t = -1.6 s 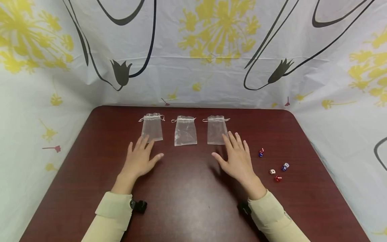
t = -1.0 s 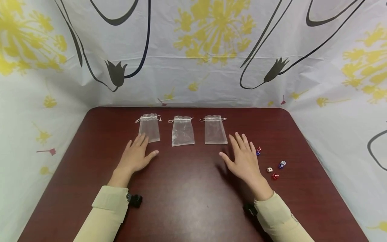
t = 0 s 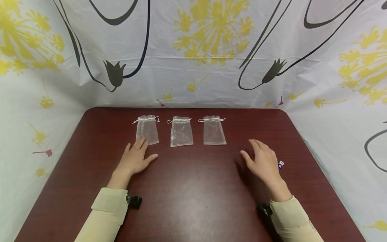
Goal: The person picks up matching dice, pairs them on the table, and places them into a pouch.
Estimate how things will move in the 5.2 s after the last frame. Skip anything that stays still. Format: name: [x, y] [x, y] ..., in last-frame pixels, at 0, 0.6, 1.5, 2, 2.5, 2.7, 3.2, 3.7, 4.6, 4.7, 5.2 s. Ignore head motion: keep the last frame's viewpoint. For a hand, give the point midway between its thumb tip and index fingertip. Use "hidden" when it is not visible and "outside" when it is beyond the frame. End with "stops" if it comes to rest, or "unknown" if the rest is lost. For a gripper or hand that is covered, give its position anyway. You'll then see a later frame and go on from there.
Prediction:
small blue die: [256, 154] [256, 154] [256, 154] hidden hidden hidden hidden [245, 146] [227, 146] [224, 146] [211, 150]
right hand: [249, 146] [272, 144] [263, 153] [261, 157] [260, 155] [260, 153] [256, 147] [247, 147] [229, 146] [227, 147] [215, 151]

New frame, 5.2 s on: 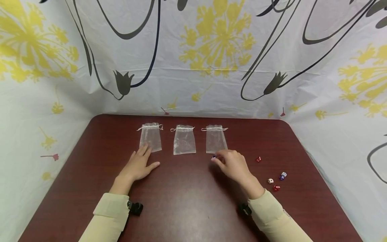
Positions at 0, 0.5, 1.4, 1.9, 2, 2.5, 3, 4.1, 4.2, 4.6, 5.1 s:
small blue die: [214, 157] [205, 161] [188, 170] [186, 175] stops
right hand: [217, 159] [208, 163] [190, 171] [189, 178] [189, 179] [189, 178] [199, 170] [237, 164] [240, 164] [254, 166] [276, 163]

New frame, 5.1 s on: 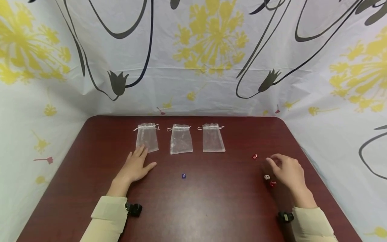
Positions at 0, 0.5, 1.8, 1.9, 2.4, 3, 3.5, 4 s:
right hand: [272, 159] [283, 163] [283, 176] [283, 176] [283, 173] [266, 164] [247, 162] [235, 165]

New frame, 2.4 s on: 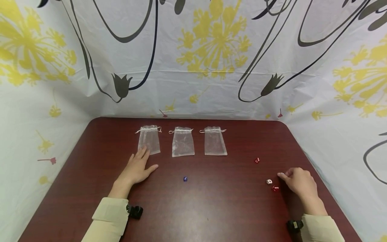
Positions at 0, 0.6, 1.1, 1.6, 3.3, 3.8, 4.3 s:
right hand: [285, 177] [269, 168] [249, 165] [237, 168] [201, 179] [200, 177] [201, 166]

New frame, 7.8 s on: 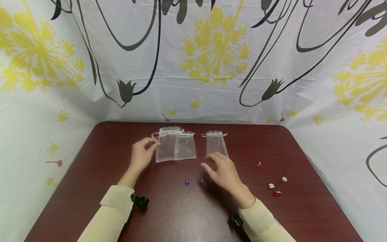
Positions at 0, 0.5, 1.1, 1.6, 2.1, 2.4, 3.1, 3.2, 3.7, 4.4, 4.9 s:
sheer white drawstring pouch: [167, 145] [177, 150] [183, 156] [187, 157] [187, 156] [186, 156] [184, 156] [187, 161] [183, 155] stops
left hand: [162, 143] [171, 147] [179, 152] [182, 153] [185, 147] [184, 148] [182, 148] [180, 150] [184, 150] [177, 147] [176, 146]
right hand: [207, 161] [207, 160] [204, 153] [201, 151] [201, 151] [199, 151] [197, 151] [197, 151] [197, 149] [196, 154] [194, 172]

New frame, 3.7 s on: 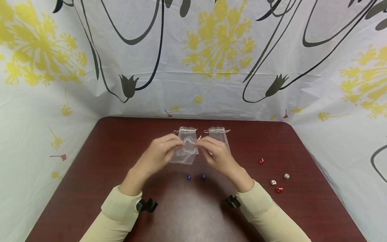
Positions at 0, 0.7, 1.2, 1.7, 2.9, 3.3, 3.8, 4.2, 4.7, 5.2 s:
small blue die: [189, 177] [189, 177] [189, 177] [189, 179] [189, 178] [188, 178] [190, 169] [191, 159] [192, 145] [188, 136]
sheer white drawstring pouch: [185, 151] [185, 147] [185, 149] [181, 146] [177, 141] [174, 143] [176, 146] [176, 149] [178, 149] [181, 149]
left hand: [186, 146] [180, 143] [178, 142] [173, 138] [171, 133] [169, 134] [171, 138] [172, 139] [174, 140] [178, 140]
right hand: [200, 146] [199, 150] [196, 168] [193, 175] [192, 180] [191, 180] [192, 170] [194, 161] [196, 146] [190, 138]

